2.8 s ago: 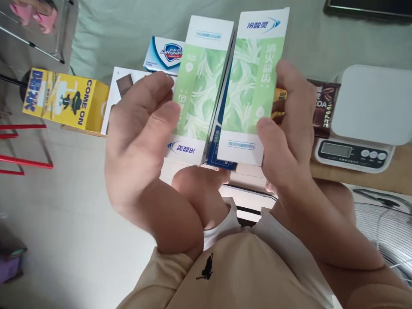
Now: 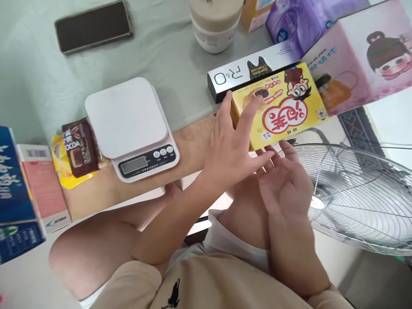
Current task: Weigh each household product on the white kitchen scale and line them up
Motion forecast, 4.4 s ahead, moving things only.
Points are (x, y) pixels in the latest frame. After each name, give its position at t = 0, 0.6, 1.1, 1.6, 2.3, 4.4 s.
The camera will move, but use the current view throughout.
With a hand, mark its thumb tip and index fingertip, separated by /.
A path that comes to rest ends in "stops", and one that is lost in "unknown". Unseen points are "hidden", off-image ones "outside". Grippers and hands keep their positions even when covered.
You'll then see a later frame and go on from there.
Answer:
yellow cream puff snack box: (278, 106) (268, 121) (163, 101) (151, 109) (145, 112) (68, 83)
brown cocoa snack packet: (81, 147) (81, 147) (81, 147) (81, 147) (81, 147) (76, 163)
left hand: (270, 154)/(261, 100) (238, 202)/(211, 145) (96, 171)/(32, 114) (68, 173)/(58, 147) (54, 183)/(73, 155) (72, 191)/(84, 169)
right hand: (279, 156)/(280, 143) (304, 179)/(287, 160) (157, 130)/(164, 97) (155, 129)/(152, 105) (172, 128)/(171, 109) (58, 49)/(29, 43)

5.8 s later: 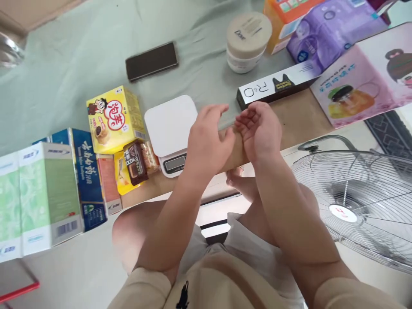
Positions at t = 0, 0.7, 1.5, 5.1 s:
silver and black R&O toothpaste box: (280, 85) (272, 79) (175, 126) outside
left hand: (225, 132)/(231, 110) (241, 120)/(239, 103) (139, 163)/(149, 144) (169, 216)/(172, 211)
right hand: (257, 102)/(252, 108) (268, 103)/(271, 101) (183, 143)/(176, 122) (212, 99)/(210, 84)

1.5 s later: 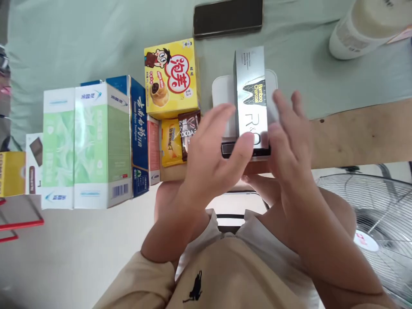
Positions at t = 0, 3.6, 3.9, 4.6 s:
silver and black R&O toothpaste box: (252, 101) (31, 150) stops
round cream Dove jar: (367, 27) (367, 27) (367, 27) (376, 30)
left hand: (250, 134)/(245, 113) (285, 208)/(315, 207) (353, 41)/(367, 31) outside/(365, 13)
right hand: (275, 123)/(267, 95) (390, 70)/(396, 46) outside/(375, 44) outside/(397, 15)

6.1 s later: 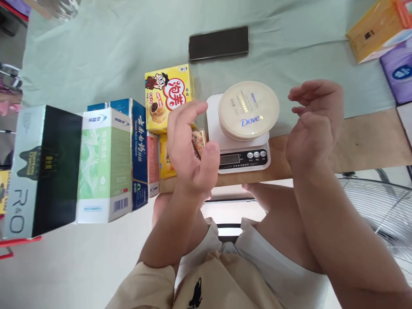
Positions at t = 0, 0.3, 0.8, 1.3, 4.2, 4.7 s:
round cream Dove jar: (248, 112) (248, 112) (248, 112) (242, 113) hidden (126, 84)
pink cartoon teapot box: (406, 124) (406, 124) (406, 124) (406, 124) outside outside
left hand: (214, 153)/(212, 108) (207, 150)/(207, 111) (217, 152)/(218, 114) (251, 155)/(229, 100) outside unknown
right hand: (293, 130)/(299, 93) (283, 130)/(286, 97) (283, 128)/(286, 103) (241, 151)/(265, 97) outside outside

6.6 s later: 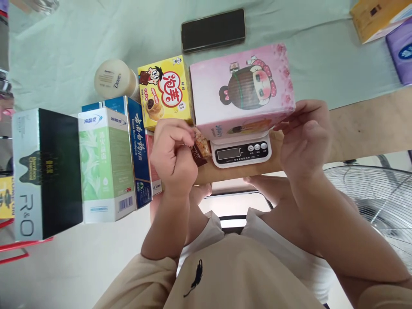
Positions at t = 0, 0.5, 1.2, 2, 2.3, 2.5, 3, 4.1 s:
pink cartoon teapot box: (241, 93) (241, 91) (231, 74) (162, 77) (163, 75) (160, 75) (150, 77) (150, 77)
left hand: (190, 132)/(193, 145) (183, 124)/(188, 114) (141, 145)/(159, 105) (141, 147)/(150, 125) (141, 146)/(152, 125) (145, 144)/(152, 124) (149, 147)/(163, 127) unknown

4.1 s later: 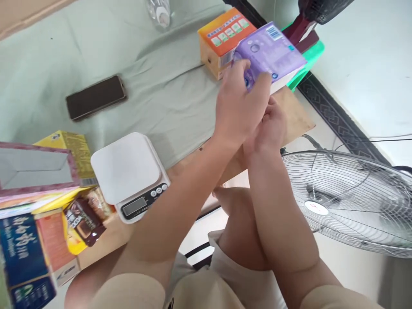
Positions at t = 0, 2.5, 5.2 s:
purple tissue pack: hidden (26, 238) outside

